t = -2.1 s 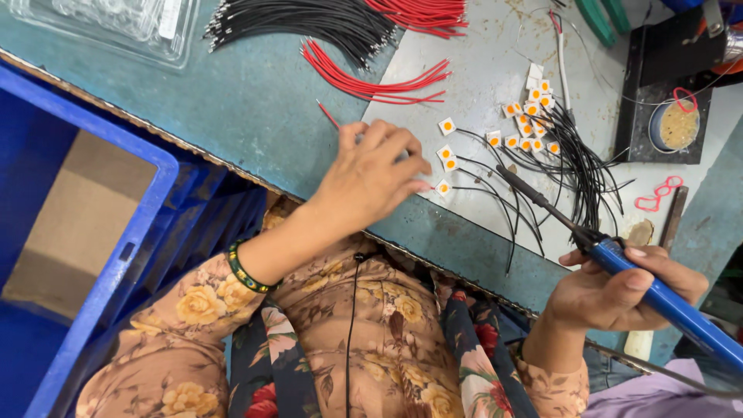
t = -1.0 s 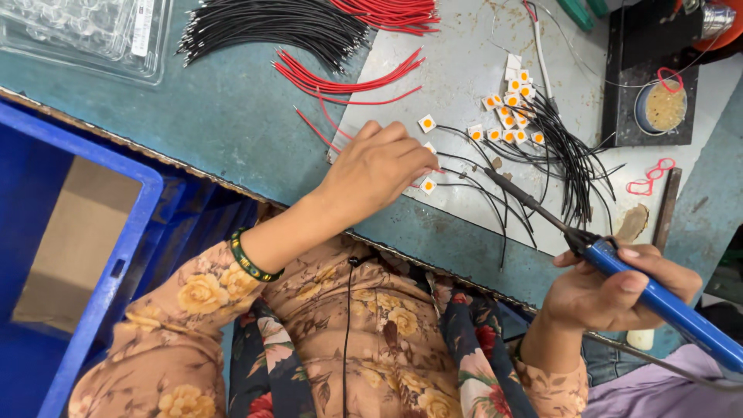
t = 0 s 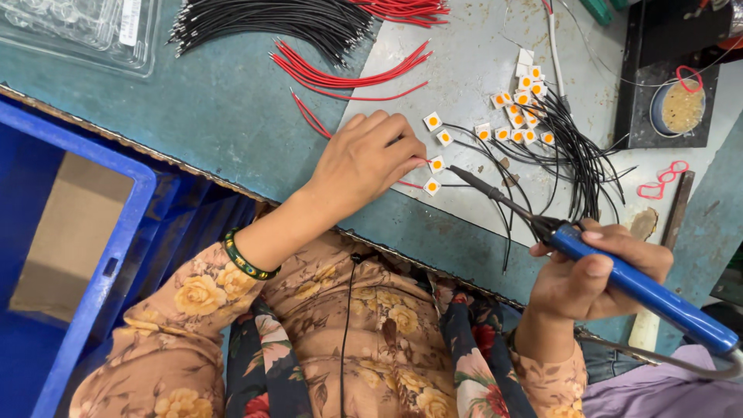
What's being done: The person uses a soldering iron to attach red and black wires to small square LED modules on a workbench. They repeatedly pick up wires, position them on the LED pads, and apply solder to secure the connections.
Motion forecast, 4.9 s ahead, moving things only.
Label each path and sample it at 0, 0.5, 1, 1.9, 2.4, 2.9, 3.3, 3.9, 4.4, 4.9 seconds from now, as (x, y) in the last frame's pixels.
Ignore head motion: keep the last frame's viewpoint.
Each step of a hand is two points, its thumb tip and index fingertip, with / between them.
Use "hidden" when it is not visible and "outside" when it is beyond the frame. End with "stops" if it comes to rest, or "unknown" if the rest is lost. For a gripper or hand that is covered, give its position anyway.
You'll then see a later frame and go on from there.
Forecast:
blue soldering iron: (583, 248) (552, 236) (548, 234) (550, 234) (543, 232) (538, 230) (532, 234) (538, 232) (511, 240) (567, 242)
right hand: (599, 263)/(612, 237) (552, 238)/(571, 217) (544, 236)/(563, 214) (547, 237)/(567, 215) (534, 235)/(557, 212) (528, 224)/(546, 209) (520, 227)/(542, 212) (527, 223)/(548, 208) (495, 231)/(522, 218) (570, 241)/(593, 228)

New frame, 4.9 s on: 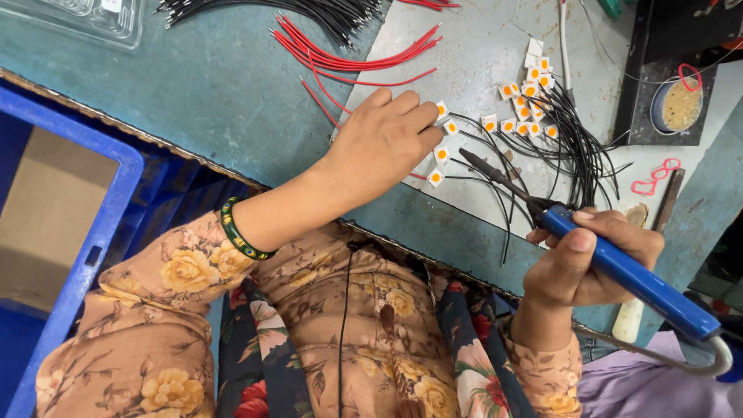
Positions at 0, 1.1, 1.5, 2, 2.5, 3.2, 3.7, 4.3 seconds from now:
blue soldering iron: (580, 238) (621, 256) (621, 255) (625, 253) (620, 251) (588, 216) (569, 201) (563, 200)
red wire: (358, 118) (408, 168) stops
red wire: (373, 85) hidden hidden (361, 94) (355, 105) (352, 107) stops
square LED module with black wire: (441, 154) (441, 174) stops
left hand: (422, 144)/(429, 138) (410, 70)/(405, 57) (405, 78)/(401, 63) (437, 118)/(432, 105) (435, 127)/(429, 117) (433, 129)/(428, 118) stops
right hand: (587, 237)/(606, 224) (648, 268)/(647, 246) (651, 265)/(647, 241) (662, 264)/(657, 243) (654, 262)/(651, 240) (597, 219)/(606, 198) (574, 201)/(578, 189) (566, 198)/(572, 191)

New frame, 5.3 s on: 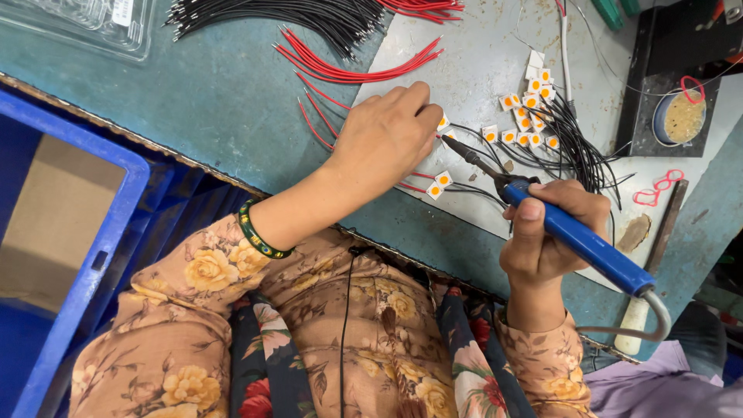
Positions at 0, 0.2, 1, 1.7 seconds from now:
blue soldering iron: (543, 211) (538, 215) (567, 218) hidden
red wire: (355, 111) (355, 111) (365, 102) (387, 141)
left hand: (429, 133)/(425, 125) (429, 133)/(426, 123) (435, 132)/(431, 120) (448, 190)/(449, 173)
right hand: (532, 200)/(551, 191) (522, 203)/(541, 197) (563, 211)/(584, 197) (533, 183)/(553, 159)

